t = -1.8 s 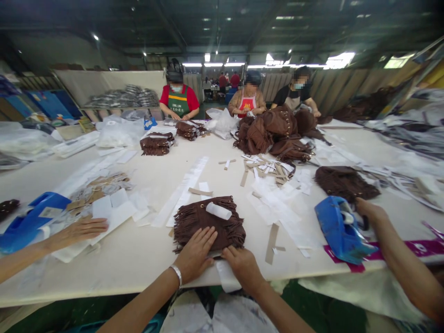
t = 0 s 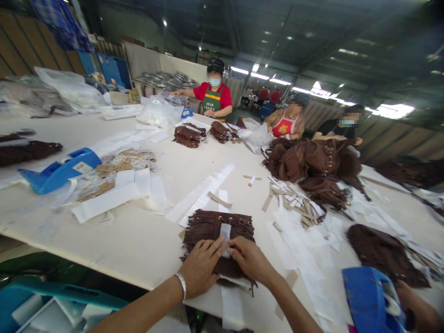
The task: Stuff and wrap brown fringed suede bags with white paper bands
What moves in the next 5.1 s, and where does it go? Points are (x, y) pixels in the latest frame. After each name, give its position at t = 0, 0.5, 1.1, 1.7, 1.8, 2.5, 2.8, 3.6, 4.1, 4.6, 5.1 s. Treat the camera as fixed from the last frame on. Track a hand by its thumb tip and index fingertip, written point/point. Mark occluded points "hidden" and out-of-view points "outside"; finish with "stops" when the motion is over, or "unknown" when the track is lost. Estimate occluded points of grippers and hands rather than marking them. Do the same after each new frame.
brown fringed suede bag: (219, 242) (219, 243) (220, 241) (220, 241) (220, 242) (223, 241) (224, 241) (226, 243) (231, 239) stops
tan cardboard strip: (219, 200) (219, 200) (219, 197) (246, 196) stops
left hand: (219, 274)/(228, 246) (222, 274)/(228, 243) (219, 265)/(227, 245) (221, 271)/(228, 241) (222, 272)/(229, 243) (221, 273)/(230, 244) (222, 272)/(231, 245) (217, 279)/(232, 251) (227, 275)/(238, 247) stops
right hand: (231, 250)/(229, 249) (229, 236)/(225, 231) (225, 205)/(224, 201) (227, 205)/(226, 205) (226, 212)/(226, 213) (226, 226)/(226, 218) (227, 228)/(227, 220) (240, 315)/(240, 296) (239, 311)/(240, 292) (240, 315)/(238, 295) (240, 323)/(232, 301)

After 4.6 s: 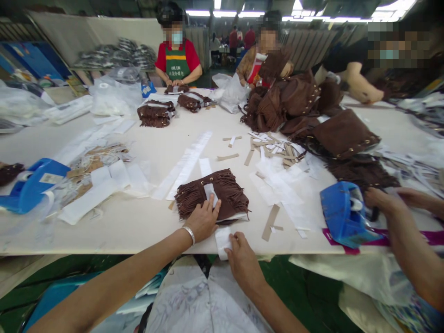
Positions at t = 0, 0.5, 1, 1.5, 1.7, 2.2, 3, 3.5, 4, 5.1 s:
brown fringed suede bag: (212, 196) (210, 197) (208, 199) (209, 199) (209, 198) (209, 197) (208, 198) (207, 196) stops
white paper band: (223, 242) (221, 242) (222, 243) (220, 244) (220, 256) (223, 257) (218, 252) (210, 243) (210, 203) (212, 198)
small white wrapped packet: (210, 193) (208, 193) (208, 195) (208, 194) (207, 191) (207, 191) (207, 191) (205, 190) (202, 185) hidden
left hand: (217, 225)/(221, 201) (215, 226)/(219, 201) (215, 227)/(220, 202) (214, 226)/(219, 201) (212, 223)/(218, 199) (213, 222)/(217, 198) (213, 222)/(217, 197) (213, 222)/(216, 197) (207, 219)/(208, 203) (205, 198)/(208, 185)
right hand: (229, 247)/(227, 235) (230, 252)/(222, 240) (249, 299)/(241, 292) (230, 259)/(218, 253) (228, 259)/(219, 253) (230, 255)/(230, 257) (225, 236)/(233, 243) (214, 237)/(217, 241) (207, 187)/(210, 191) (212, 186)/(214, 183)

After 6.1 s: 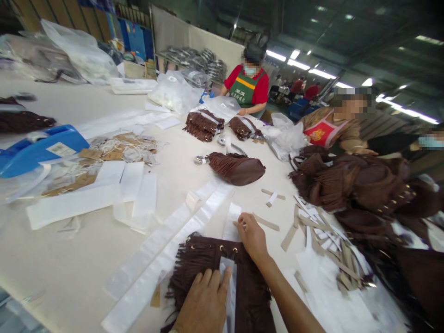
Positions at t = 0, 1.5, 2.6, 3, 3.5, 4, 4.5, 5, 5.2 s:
brown fringed suede bag: (221, 285) (222, 296) (225, 297) (225, 296) (225, 298) (224, 296) (224, 292) (226, 299) (226, 300)
white paper band: (228, 291) (228, 302) (231, 306) (230, 297) (227, 303) (226, 301) (227, 299) stops
left hand: (224, 297)/(231, 269) (229, 303)/(234, 270) (231, 303)/(236, 272) (231, 310)/(235, 279) (228, 309)/(226, 293) (228, 302)/(227, 278) (223, 288)/(224, 259) (225, 287)/(218, 267) (225, 285)/(217, 271)
right hand: (238, 223)/(238, 223) (233, 218)/(240, 202) (238, 233)/(241, 213) (240, 278)/(245, 254) (238, 302)/(234, 298) (237, 305)/(232, 304) (235, 304)/(232, 304) stops

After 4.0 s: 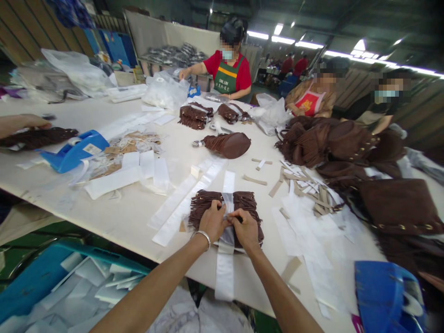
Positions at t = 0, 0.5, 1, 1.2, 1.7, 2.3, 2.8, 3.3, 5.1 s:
left hand: (229, 220)/(227, 209) (226, 216)/(224, 200) (227, 216)/(220, 205) (227, 214)/(220, 208) (221, 211)/(221, 211) (221, 208)/(222, 210) (221, 208)/(222, 211) (221, 205)/(222, 210) (227, 234)/(230, 232)
right hand: (234, 217)/(231, 217) (233, 217)/(231, 218) (233, 218)/(231, 219) (233, 218)/(232, 219) (235, 219)/(232, 219) (235, 221)/(231, 219) (233, 221)/(230, 223) (231, 227)/(226, 224) outside

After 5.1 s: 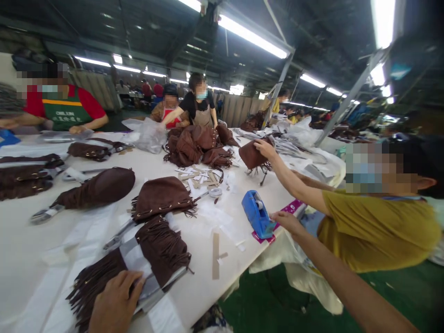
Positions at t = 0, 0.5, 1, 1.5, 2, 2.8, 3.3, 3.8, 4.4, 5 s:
brown fringed suede bag: (132, 270) (131, 268) (130, 267) (124, 269) (121, 272) (131, 269) (132, 267) (134, 267) stops
white paper band: (139, 266) (135, 265) (130, 264) (125, 263) (124, 263) (129, 262) (132, 262) (134, 265) (133, 262) (135, 261)
right hand: (269, 213)/(271, 219) (275, 223)/(275, 224) (233, 243)/(234, 246) (139, 276)/(136, 278) (139, 275)/(136, 276) (144, 270)/(147, 270) (144, 274)/(153, 265) (147, 276)/(156, 268) (129, 231)/(132, 231) (130, 231)/(133, 232)

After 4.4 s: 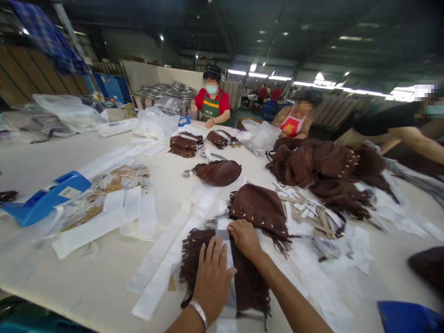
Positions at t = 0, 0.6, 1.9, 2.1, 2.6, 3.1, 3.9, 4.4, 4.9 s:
white paper band: (226, 262) (225, 259) (228, 274) (225, 277) (227, 273) (225, 272) (223, 281) stops
left hand: (231, 267)/(228, 248) (234, 273)/(230, 246) (199, 308)/(191, 275) (191, 312)/(189, 284) (190, 312)/(190, 292) (190, 313)/(192, 293) (191, 286)/(187, 282) (187, 288)/(187, 298) (189, 284)/(187, 292)
right hand: (231, 228)/(231, 229) (228, 226)/(229, 227) (265, 318)/(263, 282) (264, 312)/(260, 281) (264, 310)/(260, 281) (265, 306)/(259, 282) (218, 259)/(213, 253) (189, 231)/(193, 229) (188, 231)/(192, 230)

